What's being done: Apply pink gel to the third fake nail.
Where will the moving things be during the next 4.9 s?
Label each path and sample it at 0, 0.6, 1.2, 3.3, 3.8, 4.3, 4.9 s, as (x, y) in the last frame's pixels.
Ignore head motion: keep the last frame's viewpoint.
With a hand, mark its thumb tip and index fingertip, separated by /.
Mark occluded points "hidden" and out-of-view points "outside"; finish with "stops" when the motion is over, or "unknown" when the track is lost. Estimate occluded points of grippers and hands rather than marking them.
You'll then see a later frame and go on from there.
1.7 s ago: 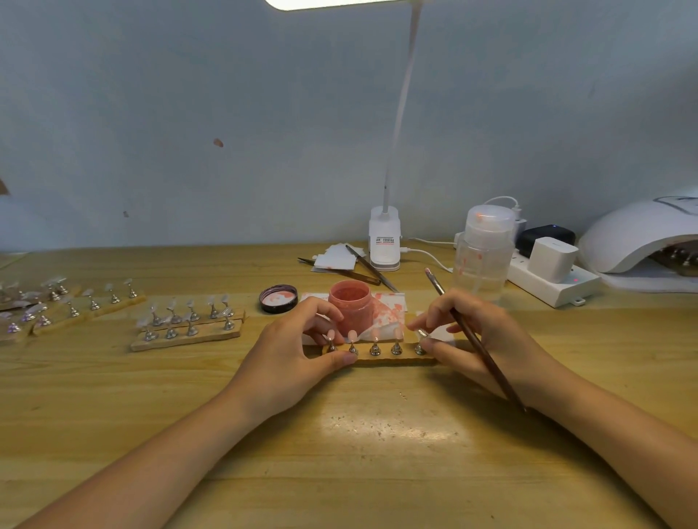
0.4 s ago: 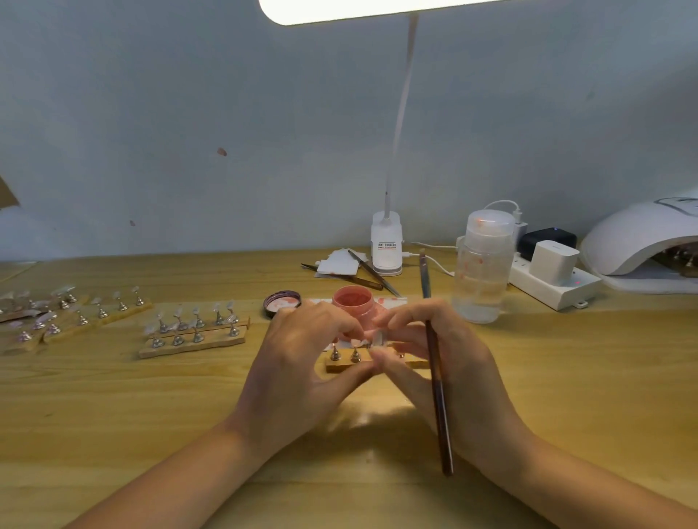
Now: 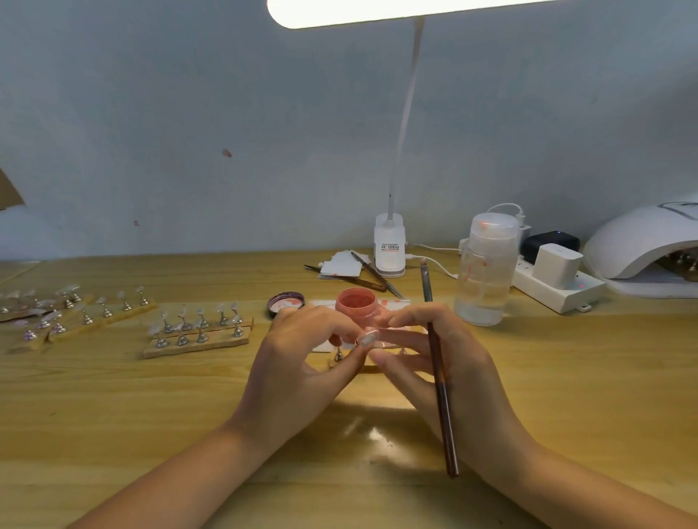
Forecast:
brown-handled nail brush: (438, 369) (428, 242) (372, 255) hidden (462, 381) (463, 378) (459, 384)
fake nail on a small metal stand: (368, 341) (327, 312) (336, 313) (349, 323) stops
left hand: (375, 345)/(370, 332) (333, 315)/(345, 314) (340, 317)/(343, 310) (344, 330)/(352, 306) (344, 331)/(352, 307) (346, 332)/(349, 303) (347, 330)/(356, 311)
right hand: (369, 356)/(382, 319) (381, 222)/(375, 241) (324, 254)/(360, 274) unknown

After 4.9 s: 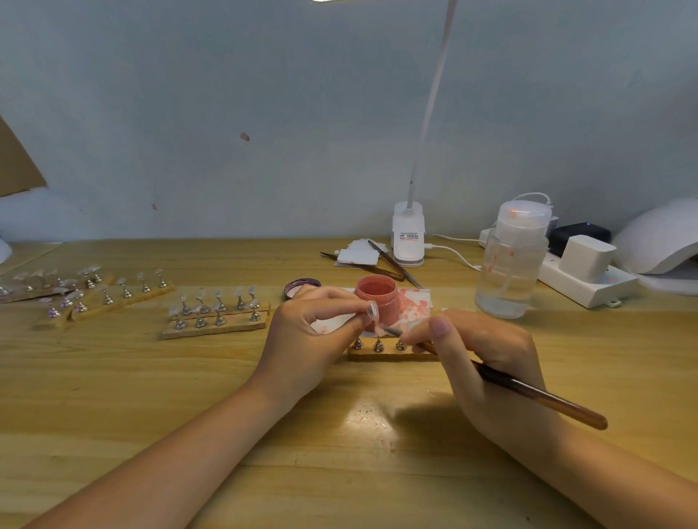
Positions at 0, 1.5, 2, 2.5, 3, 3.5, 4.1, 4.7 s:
brown-handled nail brush: (491, 374) (486, 377) (487, 375) (487, 373) (481, 370) (499, 365) (475, 373) (482, 375)
right hand: (437, 308)/(398, 330) (418, 314)/(391, 333) unknown

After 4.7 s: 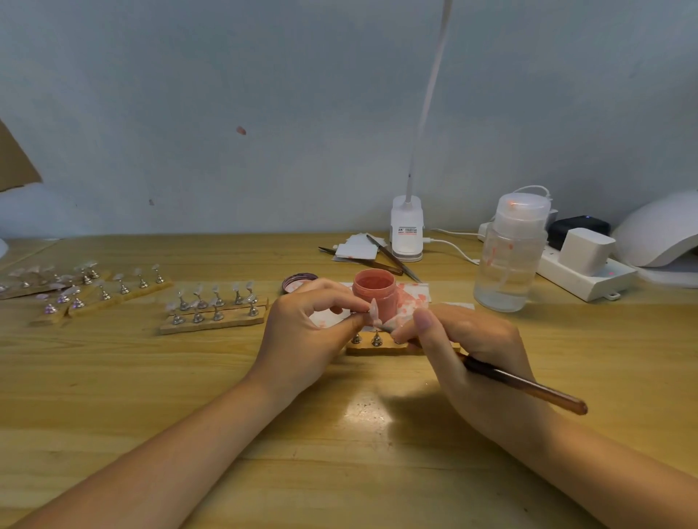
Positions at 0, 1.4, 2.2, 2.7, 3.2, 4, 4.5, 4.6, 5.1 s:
left hand: (369, 318)/(376, 300) (370, 314)/(374, 300) (376, 311)/(376, 302) (376, 310)/(374, 306) (372, 313)/(372, 307) (370, 314)/(371, 304) (364, 308)/(375, 288) stops
right hand: (418, 303)/(387, 327) (424, 309)/(391, 332) (436, 301)/(397, 333) (434, 300)/(396, 331) (425, 302)/(391, 329) (420, 307)/(387, 328) (436, 295)/(397, 315) (419, 300)/(391, 309) (426, 302)/(390, 327)

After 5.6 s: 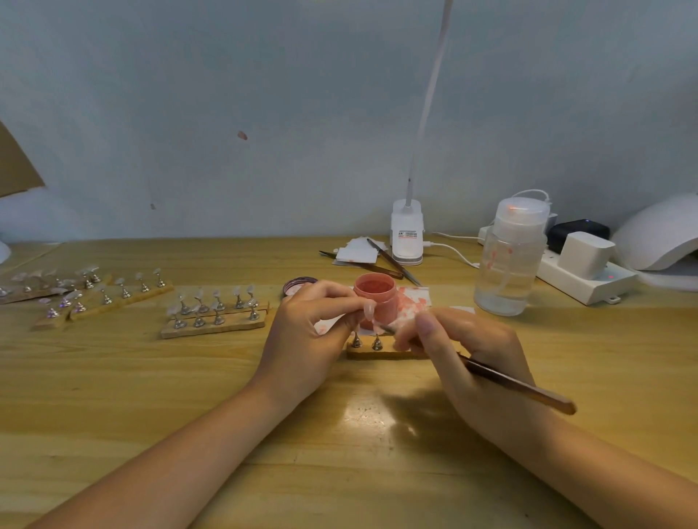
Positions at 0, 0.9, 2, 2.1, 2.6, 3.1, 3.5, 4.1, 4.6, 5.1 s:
brown-handled nail brush: (472, 365) (487, 375) (495, 371) (480, 363) (496, 369) (472, 374) (480, 373) (468, 367) (483, 366) (475, 370)
left hand: (363, 313)/(380, 292) (370, 315)/(381, 294) (365, 317)/(375, 292) (367, 317)/(377, 292) (372, 317)/(380, 302) (371, 313)/(373, 309) (370, 316)/(373, 304) (368, 320)/(371, 307) (370, 312)/(370, 297) (365, 319)/(377, 301)
right hand: (423, 307)/(392, 334) (436, 306)/(398, 341) (450, 300)/(404, 337) (443, 297)/(398, 324) (454, 302)/(408, 340) (427, 310)/(389, 339) (429, 307)/(395, 337) (414, 312)/(390, 332) (446, 297)/(402, 320) (424, 313)/(393, 339)

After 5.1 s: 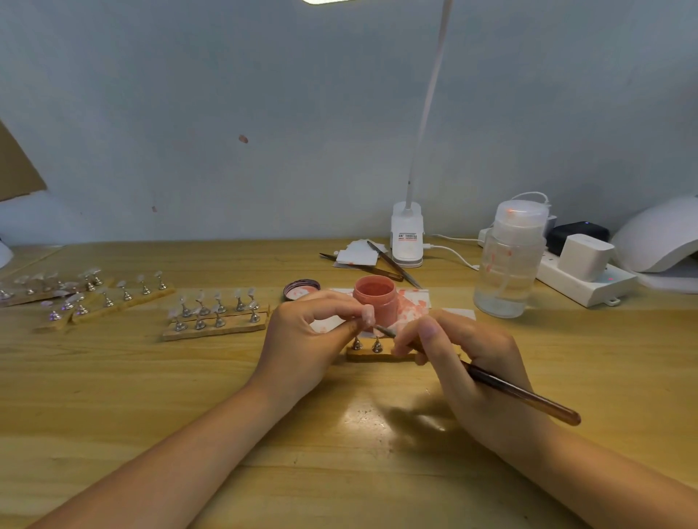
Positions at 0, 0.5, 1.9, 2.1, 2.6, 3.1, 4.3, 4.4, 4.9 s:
brown-handled nail brush: (474, 372) (470, 364) (476, 366) (492, 373) (484, 372) (474, 369) (480, 369) (491, 372) (489, 365)
left hand: (365, 321)/(377, 303) (371, 319)/(377, 297) (371, 322)/(380, 294) (371, 322)/(380, 298) (372, 322)/(379, 298) (368, 321)/(378, 297) (368, 322)/(378, 304) (369, 322)/(378, 305) (372, 322)/(370, 316)
right hand: (423, 315)/(393, 341) (426, 308)/(393, 333) (426, 309)/(393, 321) (438, 306)/(403, 341) (436, 308)/(399, 341) (433, 309)/(394, 330) (433, 306)/(395, 338) (442, 304)/(398, 340) (445, 303)/(408, 329)

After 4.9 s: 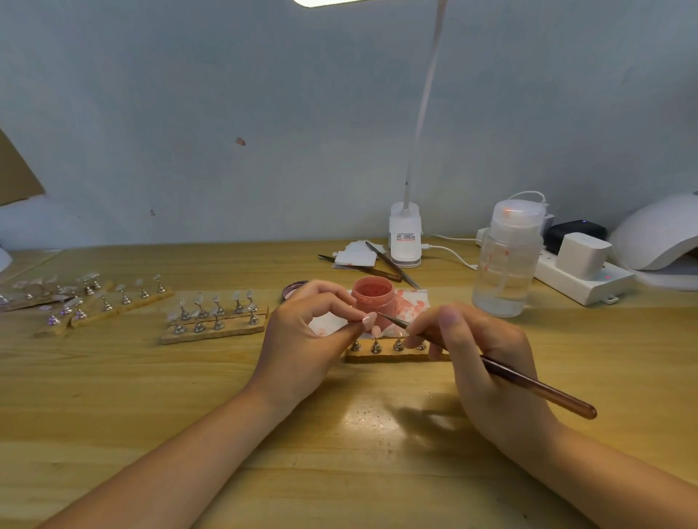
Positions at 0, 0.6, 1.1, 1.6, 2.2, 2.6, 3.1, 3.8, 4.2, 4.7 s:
brown-handled nail brush: (486, 364) (478, 372) (469, 364) (488, 352) (448, 347) (450, 349) (497, 319) (494, 330) (538, 335) (495, 379)
fake nail on a small metal stand: (369, 322) (367, 320) (364, 315) (368, 317) (385, 334) (389, 333) (434, 311) (444, 338) stops
left hand: (370, 323)/(368, 317) (364, 322)/(366, 316) (364, 319)/(365, 314) (375, 321)/(382, 309) (385, 342)/(393, 326) (392, 344)/(397, 324) (380, 331)/(350, 293) (371, 359)/(364, 334) stops
right hand: (442, 303)/(405, 330) (424, 312)/(390, 347) (423, 310)/(391, 336) (458, 293)/(427, 280) (376, 348)/(387, 312) (377, 346)/(390, 313) (429, 314)/(439, 291) (429, 335)/(437, 316) (481, 294)/(466, 284) (462, 359)/(440, 339)

